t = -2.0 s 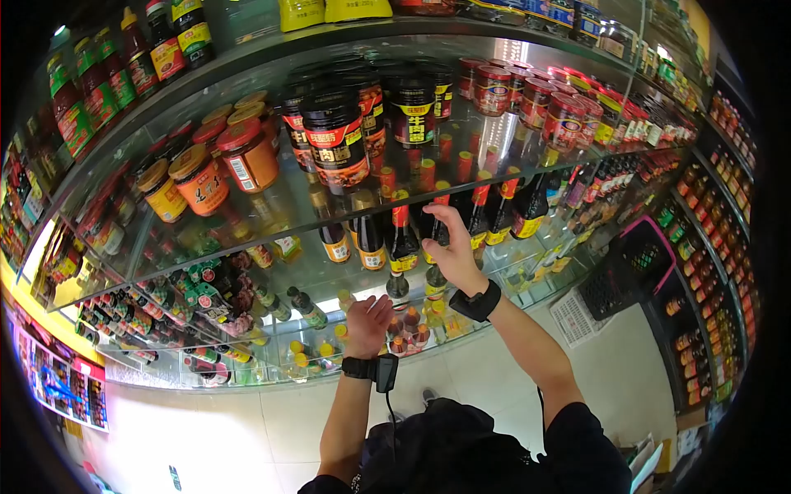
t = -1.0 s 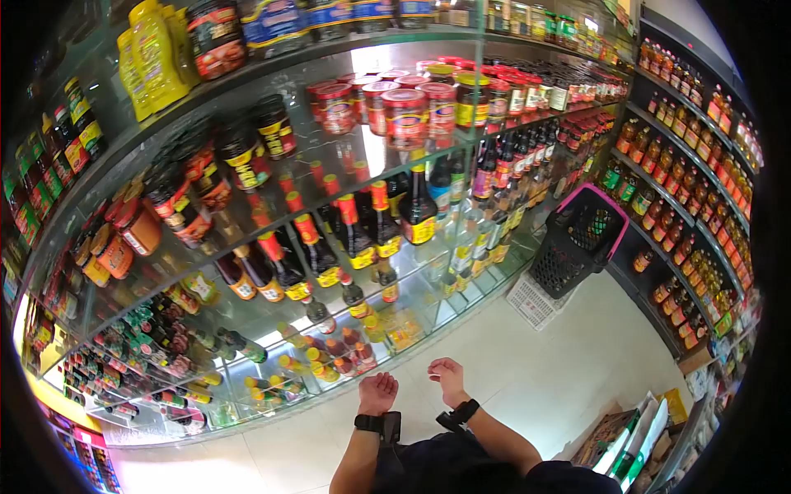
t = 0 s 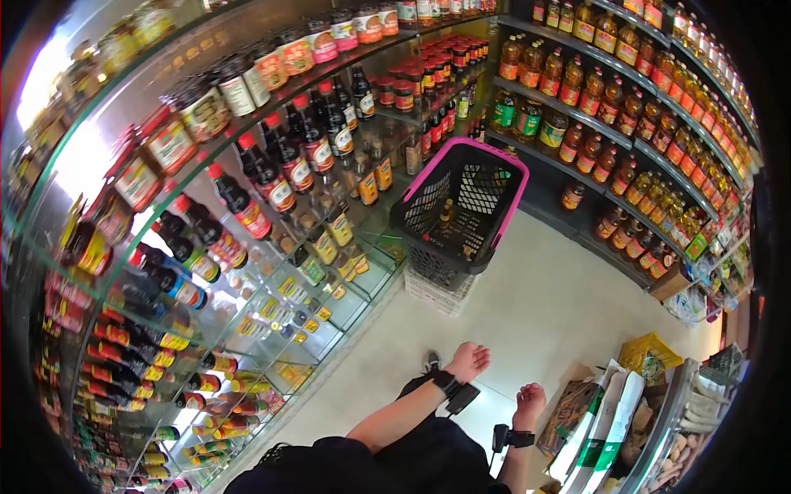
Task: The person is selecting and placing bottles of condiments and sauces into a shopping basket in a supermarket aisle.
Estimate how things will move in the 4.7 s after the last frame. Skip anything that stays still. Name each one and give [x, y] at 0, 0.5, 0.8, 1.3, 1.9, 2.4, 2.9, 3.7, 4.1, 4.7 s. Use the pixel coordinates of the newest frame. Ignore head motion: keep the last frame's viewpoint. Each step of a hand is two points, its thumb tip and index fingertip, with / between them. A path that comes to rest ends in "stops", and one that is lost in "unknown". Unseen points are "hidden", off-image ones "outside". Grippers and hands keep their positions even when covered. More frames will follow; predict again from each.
dark sauce bottle with green-yellow label: hidden [465, 234] [465, 234] [469, 226] [472, 218] [478, 126] [462, 146] [486, 194] [479, 242] [453, 303]
left hand: [476, 342]/[482, 345] [481, 236]/[486, 237] [449, 215]/[452, 215] [447, 200]/[448, 199] [448, 202]/[450, 200] [449, 185]/[456, 187] [440, 168]/[449, 166] [449, 197]/[459, 197] [448, 263]/[457, 254] [419, 335]/[427, 325]
right hand: [534, 384]/[533, 384] [554, 266]/[551, 266] [520, 192]/[518, 193] [471, 213]/[470, 214] [471, 209]/[473, 210] [483, 117]/[491, 115] [468, 104]/[471, 112] [516, 161]/[514, 168] [496, 190]/[497, 198] [469, 234]/[470, 247]

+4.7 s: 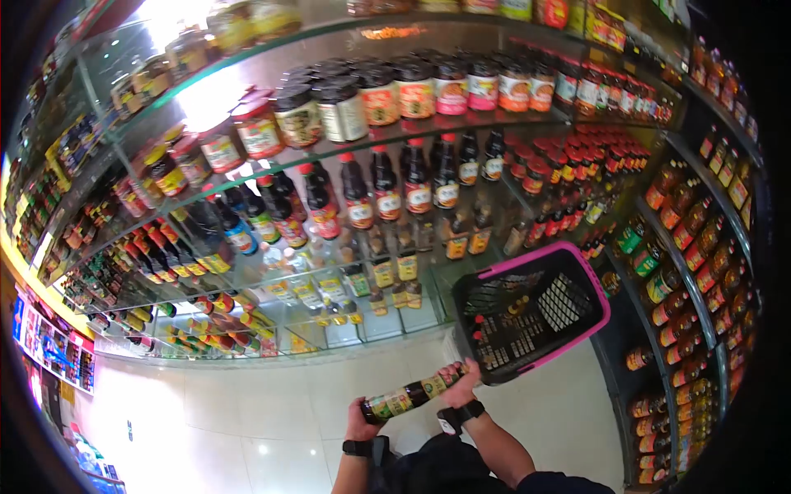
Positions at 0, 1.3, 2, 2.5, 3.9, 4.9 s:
dark sauce bottle with green-yellow label: [409, 395] [179, 394] [145, 364] [148, 353] [131, 314] [132, 305]
left hand: [364, 395]/[376, 393] [152, 404]/[155, 398] [118, 363]/[119, 361] [119, 347]/[122, 345] [108, 305]/[110, 302] [105, 295]/[110, 292]
right hand: [468, 355]/[459, 366] [152, 341]/[154, 349] [117, 330]/[119, 331] [127, 319]/[127, 321] [106, 297]/[107, 295] [100, 291]/[102, 286]

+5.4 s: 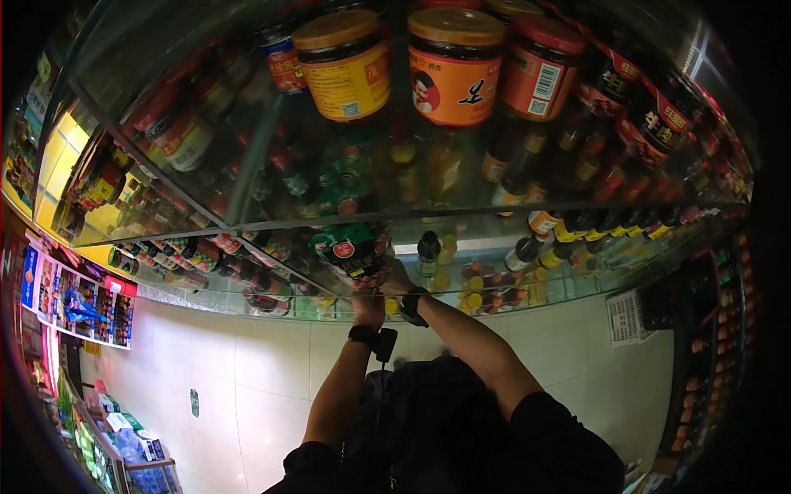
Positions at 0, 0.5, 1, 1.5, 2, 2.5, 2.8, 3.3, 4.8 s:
left hand: [367, 279]/[372, 268] [369, 289]/[374, 285] [392, 345]/[393, 348] [418, 384]/[419, 384] [490, 425]/[492, 426] [600, 388]/[603, 386] [651, 372]/[652, 371] [684, 357]/[684, 359] [713, 276]/[713, 277]
right hand: [366, 275]/[366, 259] [386, 275]/[390, 259] [442, 319]/[452, 320] [486, 341]/[494, 344] [565, 404]/[569, 408] [645, 393]/[646, 399] [680, 383]/[680, 388] [693, 389]/[692, 393] [687, 293]/[685, 293]

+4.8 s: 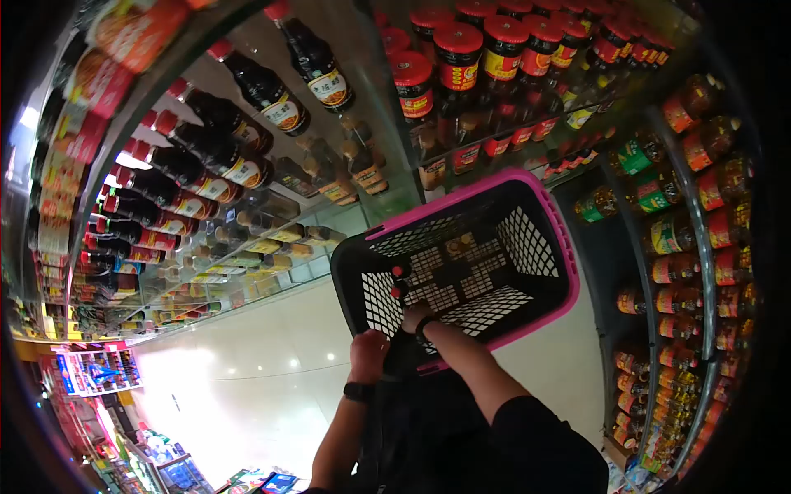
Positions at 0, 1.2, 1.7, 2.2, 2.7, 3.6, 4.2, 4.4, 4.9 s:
dark sauce bottle with green-yellow label: [412, 324] [433, 314] [423, 333] [410, 377] [405, 405] [345, 435] [256, 445] [238, 438] [177, 408]
left hand: [378, 335]/[380, 338] [365, 290]/[389, 293] [373, 319]/[388, 315] [365, 351]/[377, 352] [366, 402]/[368, 382] [308, 426]/[315, 423] [234, 434]/[241, 431] [227, 433]/[229, 430] [179, 419]/[180, 415]
right hand: [407, 320]/[409, 316] [509, 310]/[496, 305] [491, 306]/[488, 311] [493, 366]/[482, 376] [481, 385]/[472, 394] [385, 414]/[384, 420] [267, 436]/[268, 443] [233, 420]/[236, 426] [161, 377]/[164, 381]

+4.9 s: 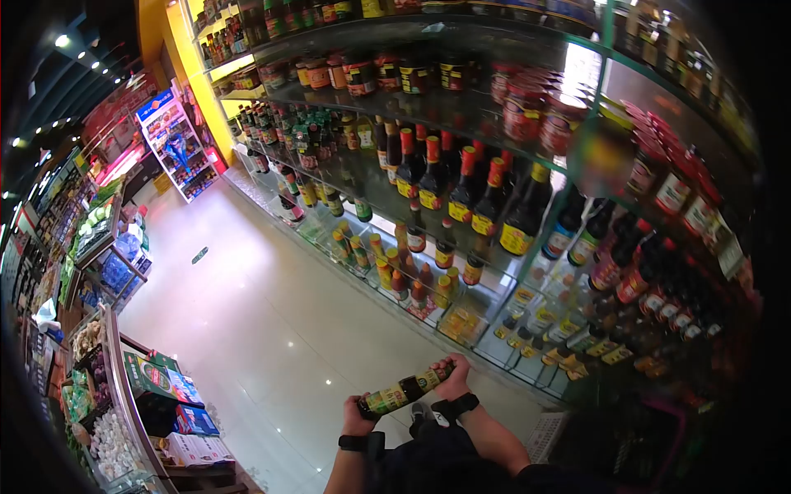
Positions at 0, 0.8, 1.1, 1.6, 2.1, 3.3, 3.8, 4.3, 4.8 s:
dark sauce bottle with green-yellow label: [403, 391] [354, 296] [326, 271] [314, 236] [340, 212] [344, 195] [349, 187] stops
left hand: [360, 395]/[370, 393] [313, 283]/[321, 282] [289, 254]/[295, 253] [284, 222]/[290, 221] [319, 198]/[323, 192] [330, 182]/[337, 174] [332, 180]/[342, 171] [334, 182]/[341, 176] [320, 201]/[321, 202]
right hand: [451, 351]/[449, 358] [380, 250]/[376, 255] [343, 222]/[341, 225] [331, 197]/[329, 200] [336, 181]/[337, 180] [332, 165]/[336, 163] [335, 156]/[338, 153] [328, 152]/[339, 147] [328, 196]/[332, 195]

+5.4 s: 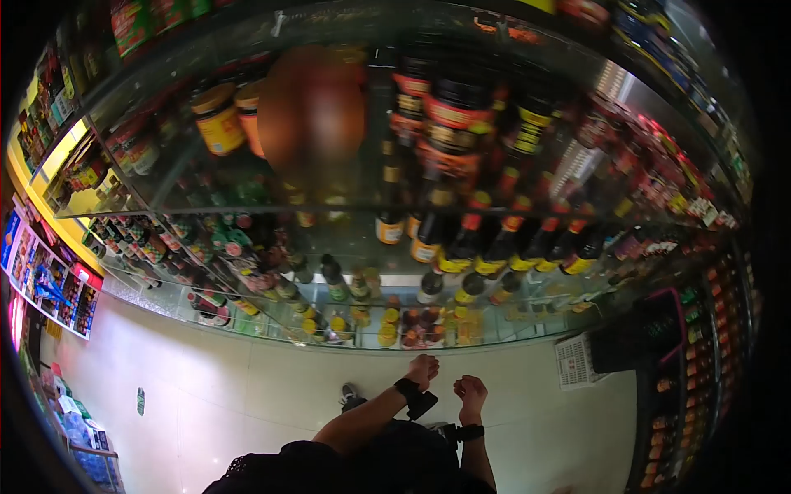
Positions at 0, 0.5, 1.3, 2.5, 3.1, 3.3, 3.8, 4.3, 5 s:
dark vinegar bottle with red cap: hidden hidden [614, 329] [614, 329] [614, 329] [617, 328] [643, 321] [672, 303] [671, 307]
left hand: [429, 354]/[434, 355] [541, 378]/[543, 380] [650, 352]/[650, 355] [664, 311]/[664, 312] [663, 312]/[661, 312] [659, 319]/[658, 317] [660, 312]/[661, 314] [679, 287]/[683, 290] [686, 293]/[685, 298]
right hand: [466, 379]/[465, 375] [569, 407]/[568, 404] [655, 390]/[654, 389] [690, 327]/[689, 326] [642, 312]/[640, 310] [635, 314]/[634, 313] [662, 302]/[662, 304] [699, 290]/[700, 293] [695, 287]/[694, 289]

